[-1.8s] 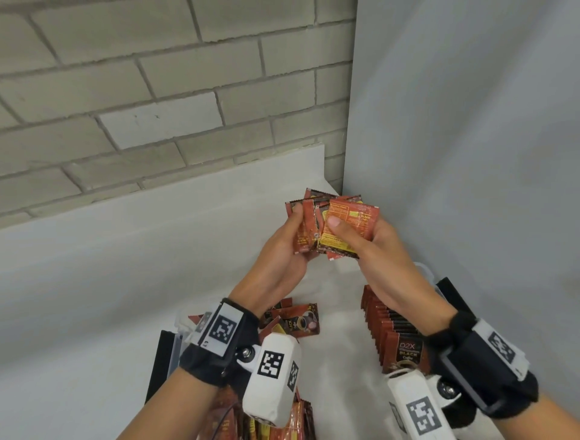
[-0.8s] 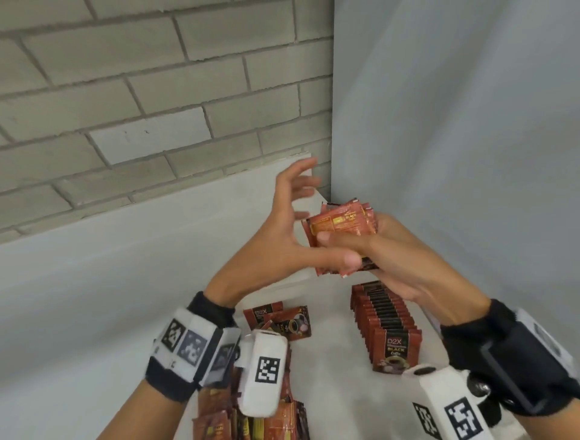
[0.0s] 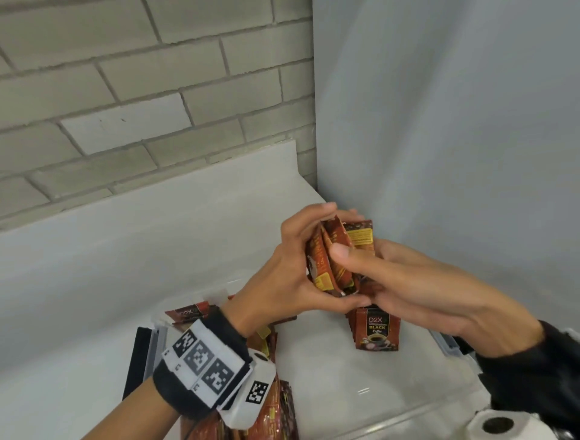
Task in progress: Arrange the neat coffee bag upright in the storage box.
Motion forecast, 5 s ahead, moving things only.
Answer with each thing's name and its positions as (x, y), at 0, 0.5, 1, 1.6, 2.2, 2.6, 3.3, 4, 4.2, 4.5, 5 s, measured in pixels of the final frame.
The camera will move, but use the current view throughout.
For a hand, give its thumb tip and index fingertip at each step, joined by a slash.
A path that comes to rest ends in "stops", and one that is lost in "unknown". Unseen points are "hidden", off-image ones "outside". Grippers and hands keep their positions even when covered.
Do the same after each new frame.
bunch of red coffee sachets: (339, 257) (344, 267) (338, 273) (354, 279) (392, 273) (388, 284) (405, 263) (430, 268) (426, 267) (416, 266) (413, 263)
red coffee sachet: hidden hidden hidden hidden (343, 277) (344, 281) (365, 284) (389, 331) (391, 331) (393, 332) (388, 369)
left hand: (367, 290)/(343, 190) (363, 297)/(368, 247) (365, 302)/(364, 248) (373, 333)/(365, 217) (341, 272)/(345, 237) (332, 267)/(333, 263) (355, 284)/(362, 240) (361, 327)/(377, 334) (372, 336)/(389, 332) (381, 360)/(396, 335) (383, 330)/(381, 317)
right hand: (325, 254)/(306, 257) (309, 295)/(300, 280) (302, 302)/(299, 291) (324, 295)/(321, 287) (360, 285)/(338, 264) (387, 255)/(346, 268) (367, 279)/(352, 246) (420, 237)/(395, 236) (425, 247)/(398, 240) (404, 256)/(390, 245) (401, 253)/(389, 241)

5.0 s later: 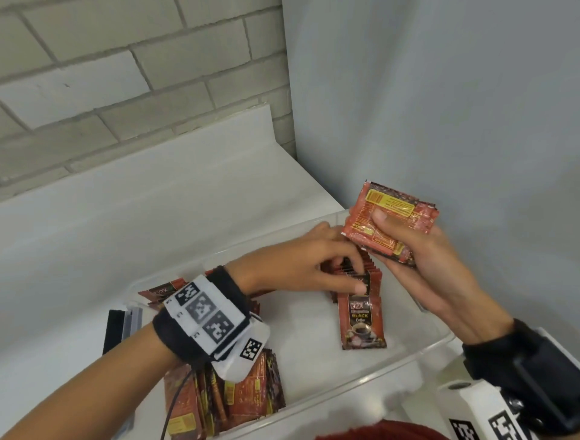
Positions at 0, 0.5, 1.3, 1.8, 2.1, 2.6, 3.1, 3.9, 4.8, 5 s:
bunch of red coffee sachets: (390, 223) (389, 235) (388, 235) (403, 224) (403, 224) (404, 225) (405, 225) (395, 221) (387, 235) (393, 235)
red coffee sachet: (362, 321) (362, 321) (362, 321) (362, 321) (362, 321) (377, 326) hidden hidden hidden hidden
red coffee sachet: hidden (371, 209) (352, 246) (357, 329) (366, 332) (368, 319) (373, 294) (364, 304) stops
red coffee sachet: hidden hidden hidden hidden hidden hidden hidden hidden (352, 228) (350, 245)
left hand: (362, 292)/(360, 280) (343, 222)/(339, 212) (342, 237)/(347, 218) (362, 332)/(379, 324) (365, 329)/(391, 328) (364, 317)/(390, 314) (364, 301)/(390, 296) (363, 311)/(367, 285) (342, 222)/(335, 216) (340, 229)/(337, 232)
right hand: (378, 214)/(365, 202) (386, 207)/(357, 212) (359, 239)/(346, 219) (408, 191)/(379, 194) (404, 192)/(380, 193) (403, 190)/(378, 193) (405, 187)/(380, 192) (389, 206)/(370, 197) (410, 194)/(342, 216) (362, 226)/(343, 225)

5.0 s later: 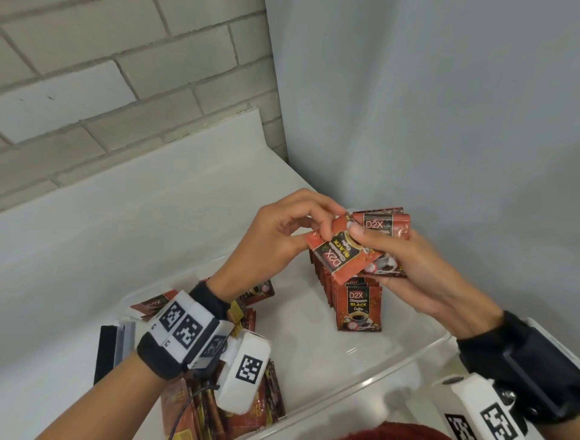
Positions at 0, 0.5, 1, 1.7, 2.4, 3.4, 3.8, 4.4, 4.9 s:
bunch of red coffee sachets: (384, 238) (388, 233) (403, 224) (404, 224) (389, 223) (405, 225) (405, 226) (402, 224) (391, 226)
red coffee sachet: (343, 249) (347, 242) (355, 322) (360, 303) (361, 304) (361, 312) hidden hidden hidden
red coffee sachet: hidden hidden hidden hidden hidden (353, 286) (359, 305) (365, 308) (365, 309)
left hand: (331, 233)/(329, 237) (335, 236)/(333, 206) (356, 325)/(369, 322) (352, 309)/(380, 295) (356, 293)/(347, 289) (351, 294)/(368, 279) (356, 314)/(374, 303) (366, 312)/(385, 303) (365, 296)/(350, 281)
right hand: (353, 230)/(335, 229) (353, 239)/(340, 219) (389, 194)/(374, 202) (390, 195)/(373, 201) (384, 209)/(364, 199) (404, 185)/(381, 197) (405, 185)/(378, 193) (396, 205)/(377, 192) (374, 213)/(372, 203)

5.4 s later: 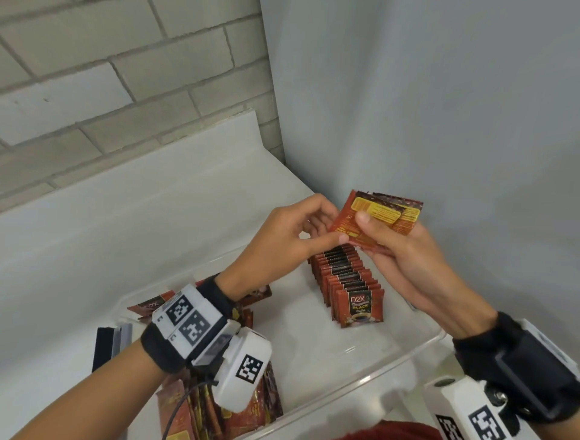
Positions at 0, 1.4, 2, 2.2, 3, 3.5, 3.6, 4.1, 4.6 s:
bunch of red coffee sachets: (384, 220) (382, 227) (392, 225) (390, 224) (349, 217) (330, 219) (327, 220) (338, 266) (361, 322)
red coffee sachet: hidden (344, 268) (361, 308) (363, 310) (364, 320) (364, 320) (364, 320) (364, 320) hidden
left hand: (346, 236)/(341, 224) (325, 257)/(337, 245) (345, 304)/(374, 303) (356, 310)/(377, 307) (356, 280)/(341, 279) (326, 224)/(318, 224) (322, 230)/(312, 226) (337, 241)/(339, 236) (356, 321)/(350, 312)
right hand: (363, 213)/(346, 209) (361, 222)/(340, 207) (383, 201)/(352, 196) (386, 204)/(356, 196) (361, 216)/(344, 203) (346, 231)/(331, 217) (343, 238)/(333, 221) (351, 245)/(343, 237) (349, 342)/(374, 360)

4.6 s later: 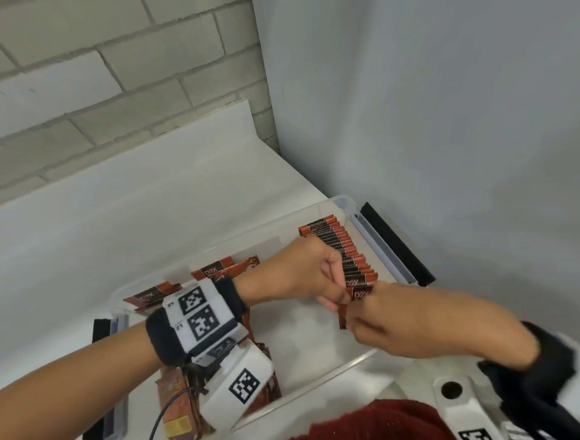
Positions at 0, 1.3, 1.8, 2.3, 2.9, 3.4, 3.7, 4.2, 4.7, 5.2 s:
bunch of red coffee sachets: hidden hidden hidden hidden (205, 361) (242, 278) (288, 221) (286, 206) (297, 218) (300, 220)
left hand: (350, 304)/(344, 295) (327, 317)/(357, 290) (222, 313)/(254, 298) (184, 377)/(198, 357) (179, 354)/(181, 344) (243, 260)/(258, 234) (281, 180)/(278, 184) (275, 202)/(300, 191) (287, 236)/(302, 234) (283, 252)/(295, 214)
right hand: (343, 324)/(368, 340) (349, 297)/(371, 320) (261, 344)/(263, 328) (223, 388)/(239, 357) (212, 325)/(206, 321) (231, 283)/(224, 268) (289, 219)/(271, 203) (302, 203)/(287, 196) (314, 200)/(305, 193) (316, 198)/(310, 189)

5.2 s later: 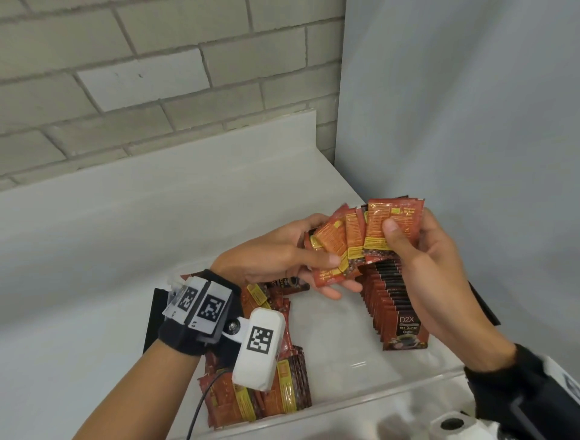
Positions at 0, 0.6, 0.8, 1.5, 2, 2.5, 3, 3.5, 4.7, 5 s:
bunch of red coffee sachets: (364, 238) (356, 236) (352, 240) (364, 250) (372, 245) (375, 266) (451, 267) (445, 265) (487, 246) (484, 247)
red coffee sachet: hidden hidden hidden hidden hidden hidden (406, 260) (404, 244) (407, 314) (409, 331)
left hand: (344, 265)/(357, 230) (350, 228)/(366, 226) (363, 240)/(364, 216) (369, 278)/(403, 197) (383, 278)/(398, 223) (376, 295)/(402, 241) (410, 263)/(414, 211) (394, 250)/(391, 236) (407, 320)/(425, 311) (416, 337)/(428, 335)
right hand: (387, 219)/(380, 209) (374, 226)/(369, 210) (366, 232)/(347, 220) (354, 238)/(356, 226) (368, 232)/(343, 218) (342, 269)/(332, 261) (416, 274)/(391, 246) (489, 242)/(395, 250) (474, 217)/(456, 220) (473, 216)/(455, 221)

